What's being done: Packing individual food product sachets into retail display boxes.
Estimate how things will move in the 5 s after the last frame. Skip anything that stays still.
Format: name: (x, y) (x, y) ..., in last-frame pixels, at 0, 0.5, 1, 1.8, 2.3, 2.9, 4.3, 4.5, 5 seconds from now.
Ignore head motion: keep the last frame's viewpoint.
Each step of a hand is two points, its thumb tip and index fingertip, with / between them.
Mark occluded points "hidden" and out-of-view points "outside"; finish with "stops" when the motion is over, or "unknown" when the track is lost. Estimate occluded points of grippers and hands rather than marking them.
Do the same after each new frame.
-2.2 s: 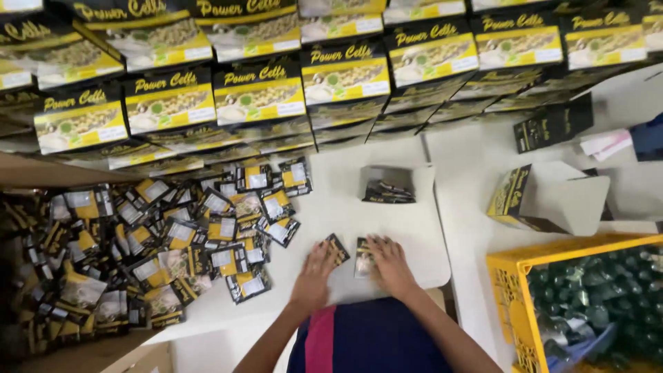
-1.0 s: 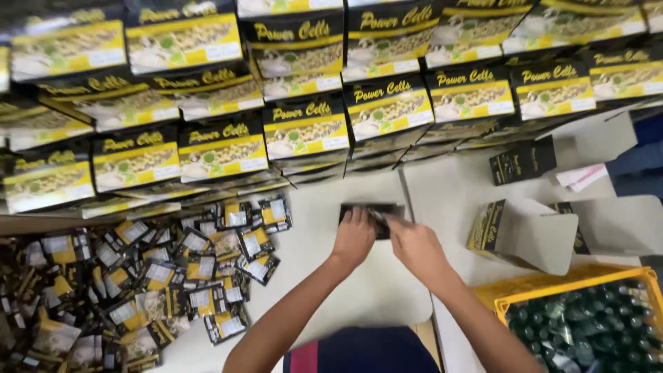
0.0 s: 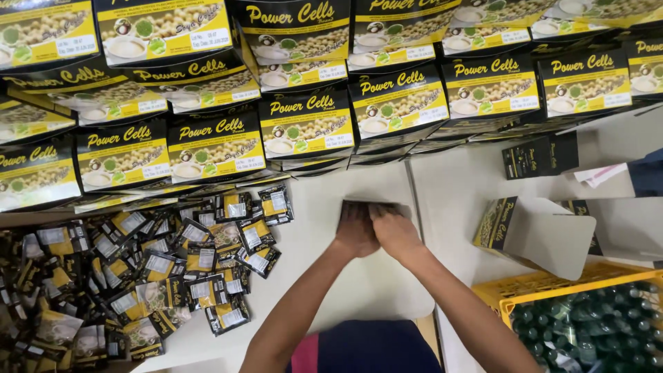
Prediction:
black and yellow sachet: (259, 260) (259, 260) (259, 261) (293, 275) (357, 239) hidden hidden hidden hidden
black and yellow sachet: (255, 234) (255, 234) (260, 231) (328, 278) (411, 248) hidden hidden hidden hidden
black and yellow sachet: hidden hidden hidden hidden hidden hidden (303, 259) (300, 268) (307, 275)
black and yellow sachet: hidden hidden hidden hidden hidden hidden (332, 288) (335, 288) (355, 299)
left hand: (377, 233)/(370, 210) (308, 257)/(300, 249) (264, 283)/(248, 272) (291, 303)/(285, 267) (345, 272)/(351, 248) (324, 264)/(326, 244) (298, 284)/(300, 267) (318, 301)/(308, 267) (296, 289)/(306, 265)
right hand: (382, 234)/(378, 215) (352, 237)/(356, 236) (250, 247)/(258, 243) (313, 294)/(313, 263) (410, 280)/(410, 263) (364, 233)/(364, 229) (331, 288)/(342, 260) (324, 304)/(335, 273) (355, 298)/(363, 285)

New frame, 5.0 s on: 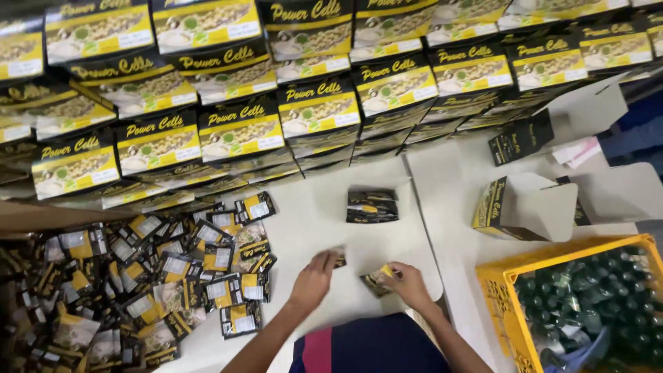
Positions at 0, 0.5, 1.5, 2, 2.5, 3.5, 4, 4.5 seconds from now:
black and yellow sachet: (334, 260) (360, 196) hidden hidden hidden hidden hidden hidden
black and yellow sachet: (380, 280) (386, 191) hidden hidden hidden hidden hidden hidden
black and yellow sachet: hidden hidden hidden (266, 247) (301, 259) (321, 264) (365, 191) hidden
black and yellow sachet: (255, 207) (255, 207) (255, 207) (312, 263) (362, 265) (377, 276) (386, 186) hidden
left hand: (324, 274)/(333, 251) (372, 209)/(368, 201) (259, 230)/(248, 218) (288, 270)/(266, 250) (310, 286)/(300, 260) (310, 275)/(318, 255) (375, 202)/(373, 192) (393, 213)/(370, 190)
right hand: (381, 278)/(386, 267) (393, 197)/(386, 188) (278, 230)/(266, 216) (315, 248)/(313, 242) (351, 280)/(349, 257) (383, 284)/(383, 274) (404, 196)/(393, 180) (382, 203)/(381, 202)

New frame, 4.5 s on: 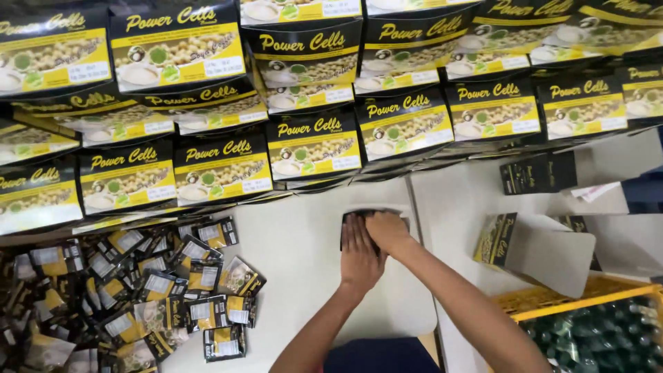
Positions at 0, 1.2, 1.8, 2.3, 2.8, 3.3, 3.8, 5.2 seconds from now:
black and yellow sachet: (241, 278) (241, 278) (249, 281) (386, 254) (368, 231) (366, 228) (366, 228) hidden
left hand: (385, 247)/(362, 219) (353, 248)/(327, 227) (261, 292)/(251, 277) (346, 298)/(330, 270) (332, 235)/(329, 218) (334, 228)/(331, 206) (334, 227)/(329, 201) (351, 254)/(356, 231)
right hand: (375, 230)/(374, 227) (355, 236)/(367, 208) (376, 313)/(374, 304) (383, 267)/(387, 254) (343, 255)/(360, 223) (393, 254)/(407, 241) (378, 247)/(378, 232) (388, 250)/(376, 233)

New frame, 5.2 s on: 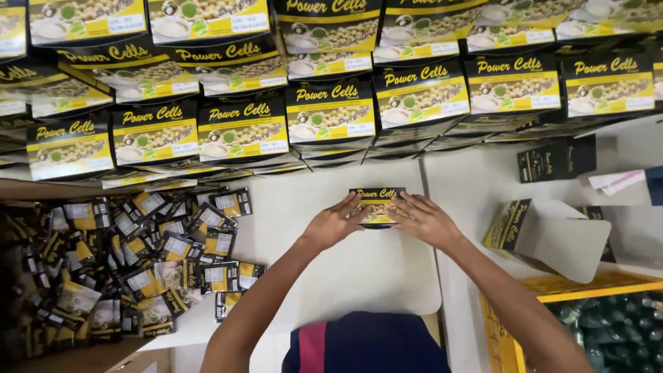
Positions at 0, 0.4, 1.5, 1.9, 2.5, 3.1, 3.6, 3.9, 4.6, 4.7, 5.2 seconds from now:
black and yellow Power Cells display box: (377, 207) (379, 207) (410, 207) (611, 222) outside outside stops
left hand: (360, 230)/(367, 208) (350, 228)/(368, 209) (387, 217)/(395, 180) (505, 210)/(542, 173) outside outside outside outside outside outside outside
right hand: (397, 228)/(387, 210) (405, 228)/(392, 210) (406, 240)/(442, 210) unknown

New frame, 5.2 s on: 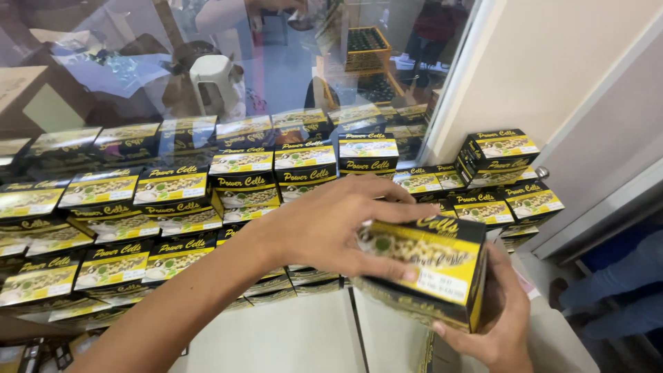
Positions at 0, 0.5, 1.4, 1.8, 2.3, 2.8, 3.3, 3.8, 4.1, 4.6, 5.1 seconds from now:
closed black and yellow Power Cells box: (423, 264) (440, 284) (417, 285) (426, 275) (433, 271) (404, 275) (393, 293) (389, 287) (385, 286) (382, 284) (393, 267)
left hand: (409, 279)/(433, 210) (428, 342)/(449, 257) (408, 322)/(417, 247) (417, 300)/(419, 229) (446, 266)/(416, 233) (424, 308)/(457, 266) (415, 300)/(427, 267) (408, 315)/(430, 294) (411, 311)/(427, 298) (401, 311)/(409, 302) (390, 314)/(412, 279)
right hand: (438, 317)/(474, 238) (453, 337)/(470, 260) (443, 347)/(452, 257) (446, 336)/(452, 257) (465, 319)/(463, 238) (435, 345)/(450, 259) (416, 346)/(431, 260) (413, 343)/(428, 261) (412, 343)/(425, 259) (404, 340)/(421, 258) (406, 322)/(436, 259)

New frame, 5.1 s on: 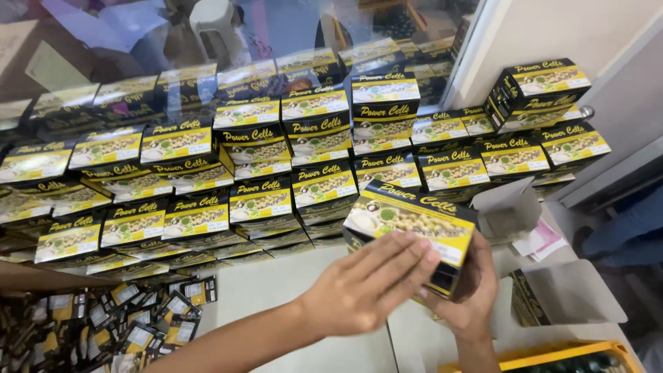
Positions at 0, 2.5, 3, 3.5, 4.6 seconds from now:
open empty Power Cells box: hidden hidden (473, 271) (312, 257) (325, 267)
heap of black and yellow sachets: hidden (79, 325) (79, 325) outside (124, 318)
left hand: (406, 287)/(431, 254) outside outside outside (186, 359)/(165, 337)
right hand: (421, 289)/(457, 224) (368, 280)/(381, 258) (438, 276)/(453, 270) (309, 302)/(302, 283) (242, 335)/(254, 307)

